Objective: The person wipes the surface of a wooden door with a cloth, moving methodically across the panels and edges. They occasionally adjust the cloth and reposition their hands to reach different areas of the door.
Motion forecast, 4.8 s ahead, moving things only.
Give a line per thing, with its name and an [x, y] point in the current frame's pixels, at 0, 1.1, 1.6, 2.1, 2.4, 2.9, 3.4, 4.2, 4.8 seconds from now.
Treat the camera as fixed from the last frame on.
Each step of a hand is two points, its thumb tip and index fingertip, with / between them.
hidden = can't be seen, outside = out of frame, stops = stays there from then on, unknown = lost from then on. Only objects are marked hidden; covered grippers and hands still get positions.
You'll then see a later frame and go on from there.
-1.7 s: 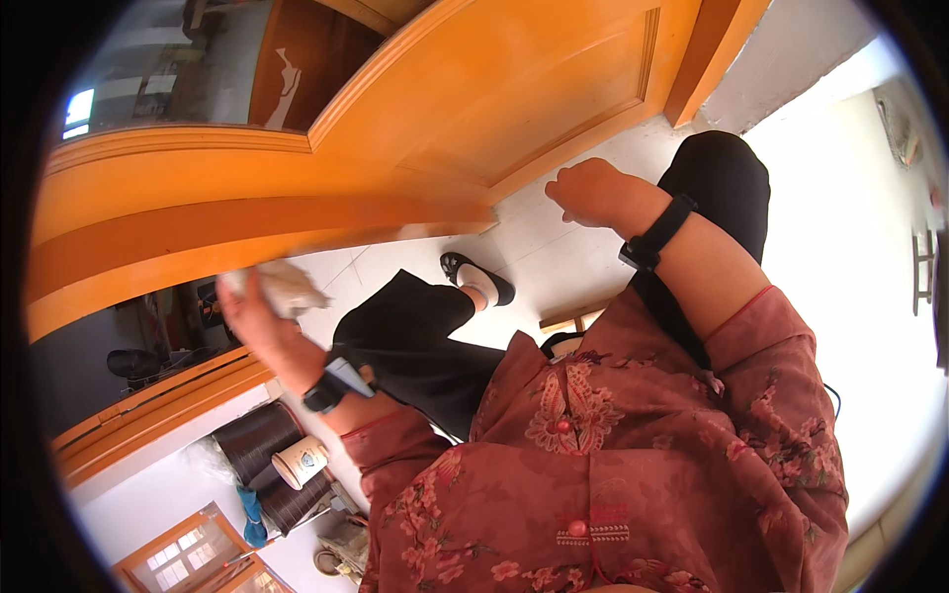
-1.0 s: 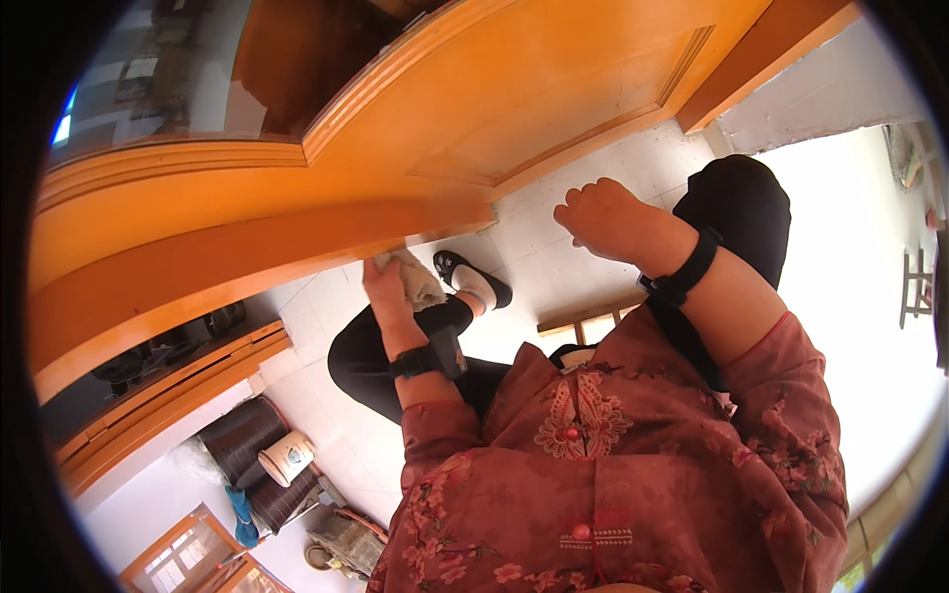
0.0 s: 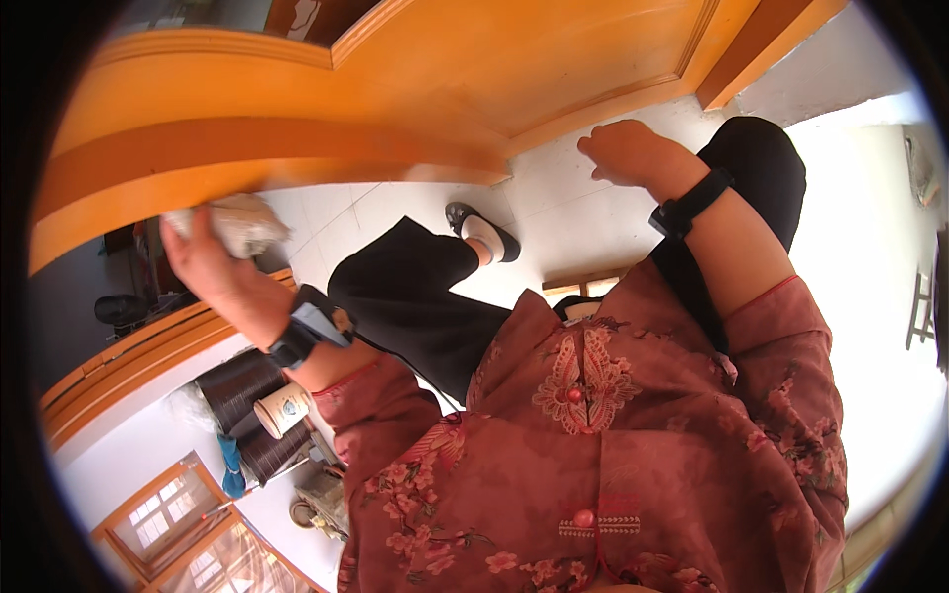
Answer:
off-white cleaning cloth: [237, 225] [436, 213] [176, 244] [376, 215] [442, 215] [517, 156] [554, 137] stops
left hand: [206, 202]/[182, 189] [414, 195]/[404, 177] [153, 242]/[126, 236] [355, 194]/[338, 172] [426, 194]/[418, 179] [516, 158]/[505, 130] [411, 192]/[408, 191] [426, 194]/[430, 195] [498, 193]/[501, 188]
right hand: [601, 178]/[599, 156] [594, 175]/[592, 157] [596, 171]/[597, 160] [588, 181]/[587, 162] [587, 165]/[586, 162] [540, 181]/[534, 113] [545, 150]/[540, 79] stops

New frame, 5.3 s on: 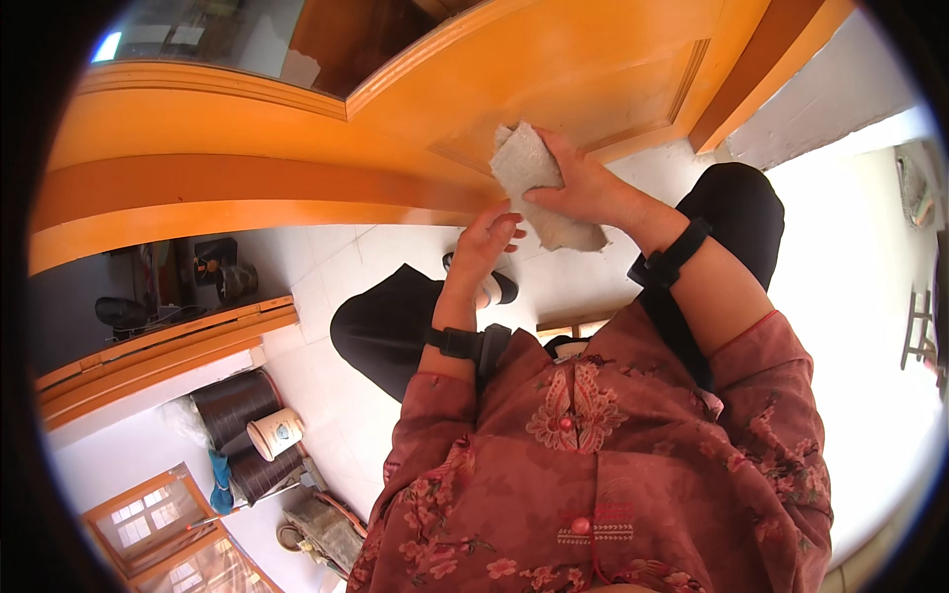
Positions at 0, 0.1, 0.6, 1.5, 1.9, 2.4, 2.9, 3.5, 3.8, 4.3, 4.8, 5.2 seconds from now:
off-white cleaning cloth: [540, 188] [529, 193] [530, 209] [344, 123] [432, 52] outside outside [408, 78] [456, 46] outside outside [430, 58]
left hand: [507, 223]/[509, 207] [511, 215]/[515, 196] [531, 223]/[530, 197] [327, 165]/[290, 129] [408, 96]/[408, 36] outside outside [386, 122]/[385, 67] [426, 87]/[433, 32] outside outside [408, 85]/[411, 43]
right hand: [531, 195]/[530, 126] [531, 200]/[525, 134] [537, 214]/[516, 160] [538, 188]/[531, 148] [541, 223]/[529, 171] [584, 212]/[577, 158] [592, 195]/[589, 157] [580, 216]/[568, 178] [565, 234]/[557, 210] [567, 212]/[557, 211] [569, 185]/[569, 180] [558, 191]/[557, 183]

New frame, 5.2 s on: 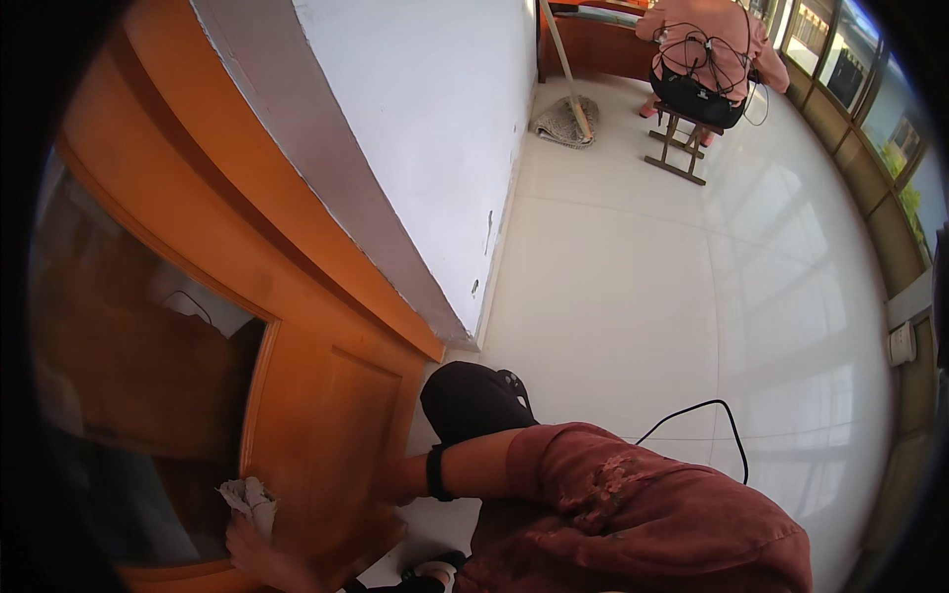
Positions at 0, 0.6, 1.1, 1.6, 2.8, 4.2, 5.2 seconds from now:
off-white cleaning cloth: [249, 508] [262, 412] [287, 340] [258, 504] [296, 353] [270, 408] [268, 488]
left hand: [255, 529]/[235, 508] [264, 442]/[246, 413] [279, 367]/[272, 339] [268, 532]/[241, 507] [289, 378]/[284, 353] [279, 440]/[258, 413] [279, 517]/[249, 495]
right hand: [390, 495]/[386, 491] [390, 511]/[387, 508] [385, 493]/[378, 493] [404, 503]/[389, 494] [398, 499]/[386, 494] [402, 508]/[400, 506] [410, 499]/[398, 490]

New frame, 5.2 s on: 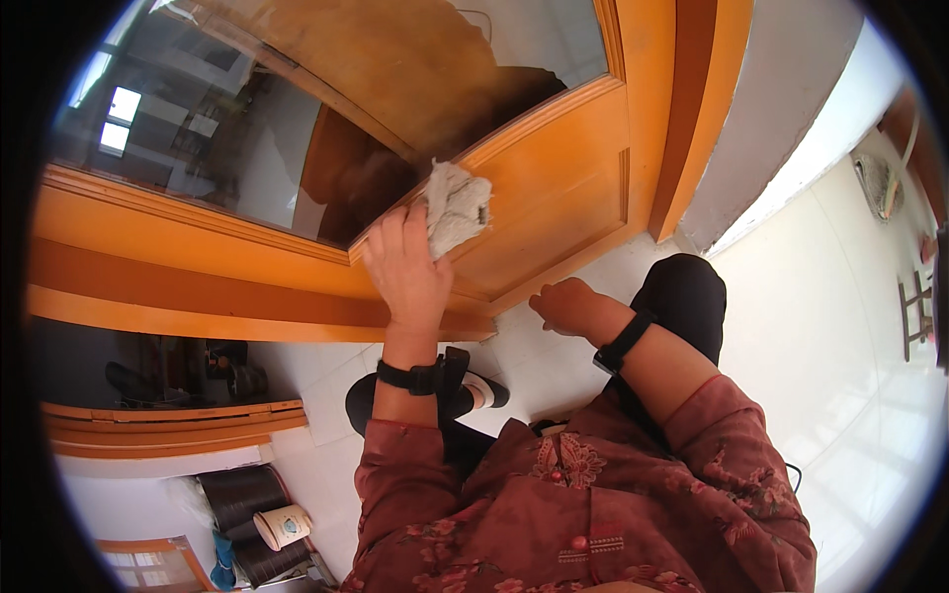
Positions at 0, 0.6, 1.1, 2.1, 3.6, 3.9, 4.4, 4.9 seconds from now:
off-white cleaning cloth: [451, 212] [429, 219] [568, 126] [376, 257] [494, 169] [412, 227] [356, 252] [481, 163]
left hand: [430, 245]/[424, 203] [416, 252]/[406, 213] [545, 155]/[551, 123] [370, 288]/[358, 256] [469, 202]/[480, 160] [398, 259]/[398, 219] [347, 269]/[345, 247] [471, 178]/[475, 155]

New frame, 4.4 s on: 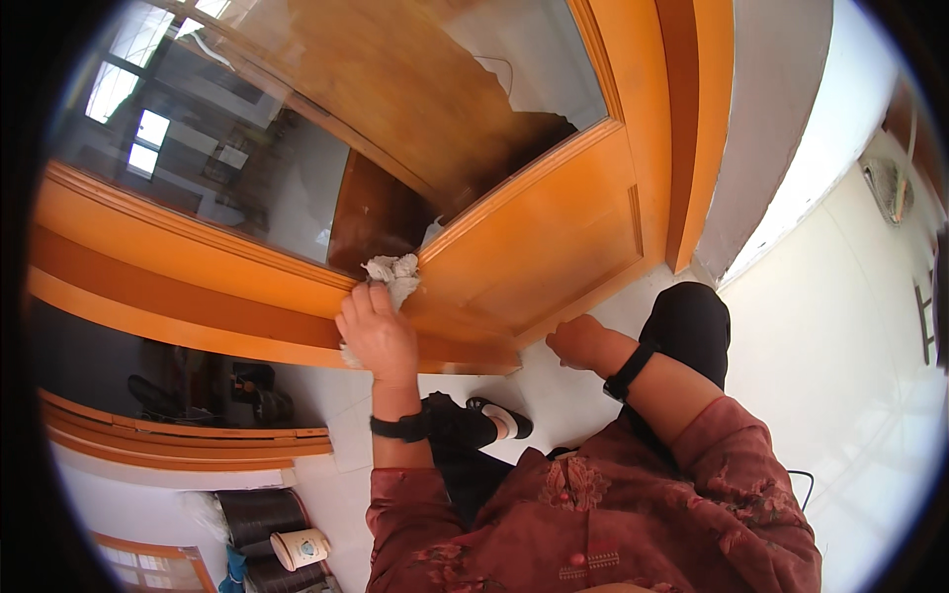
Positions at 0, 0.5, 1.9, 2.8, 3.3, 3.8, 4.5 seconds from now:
off-white cleaning cloth: [387, 288] [497, 208] [395, 293] [570, 170] [558, 186] [409, 292] [513, 309]
left hand: [379, 303]/[376, 283] [489, 222]/[491, 201] [396, 317]/[387, 288] [558, 186]/[565, 162] [540, 205]/[549, 174] [417, 320]/[405, 288] [498, 289]/[509, 284]
right hand: [564, 363]/[562, 345] [558, 367]/[557, 357] [568, 365]/[567, 347] [561, 361]/[560, 359] [569, 359]/[568, 341] [568, 360]/[567, 343] [593, 356]/[593, 355]

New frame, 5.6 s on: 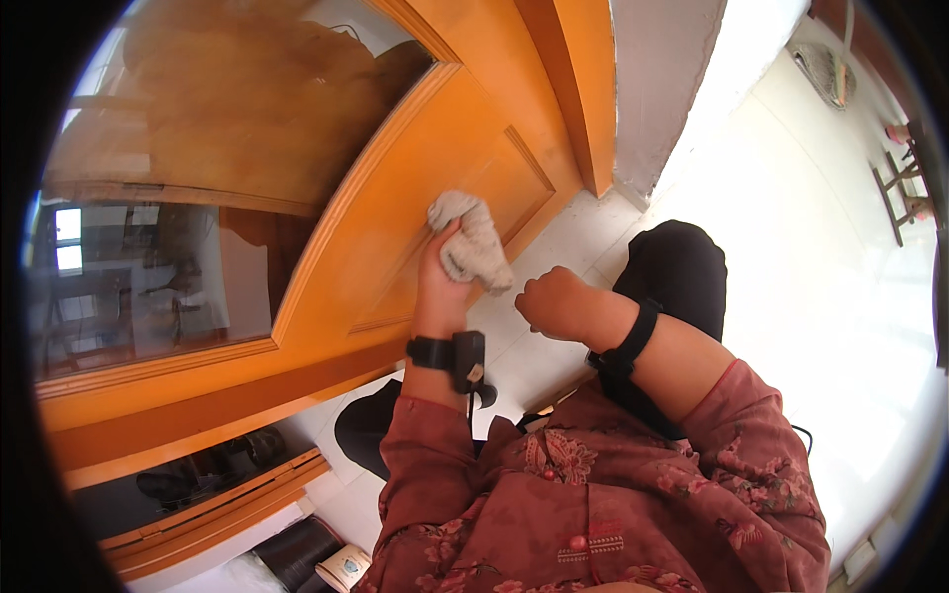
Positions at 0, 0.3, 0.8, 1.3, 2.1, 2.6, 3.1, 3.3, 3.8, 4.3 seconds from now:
off-white cleaning cloth: [472, 240] [401, 322] [420, 297] [506, 201] [408, 308] [424, 330] [454, 267] [471, 229] [532, 138] [564, 201]
left hand: [454, 221]/[464, 211] [381, 311]/[390, 297] [398, 282]/[409, 271] [485, 179]/[500, 171] [384, 294]/[395, 286] [411, 327]/[402, 303] [395, 355]/[372, 339] [331, 413]/[313, 417] [345, 381]/[325, 383] [345, 389]/[330, 390]
right hand: [539, 322]/[540, 311] [532, 325]/[533, 305] [523, 328]/[523, 310] [527, 324]/[525, 327] [525, 322]/[533, 306] [473, 325]/[459, 277] [457, 284]/[461, 253] [469, 243]/[479, 215] [521, 145]/[539, 124] [556, 197]/[564, 194]

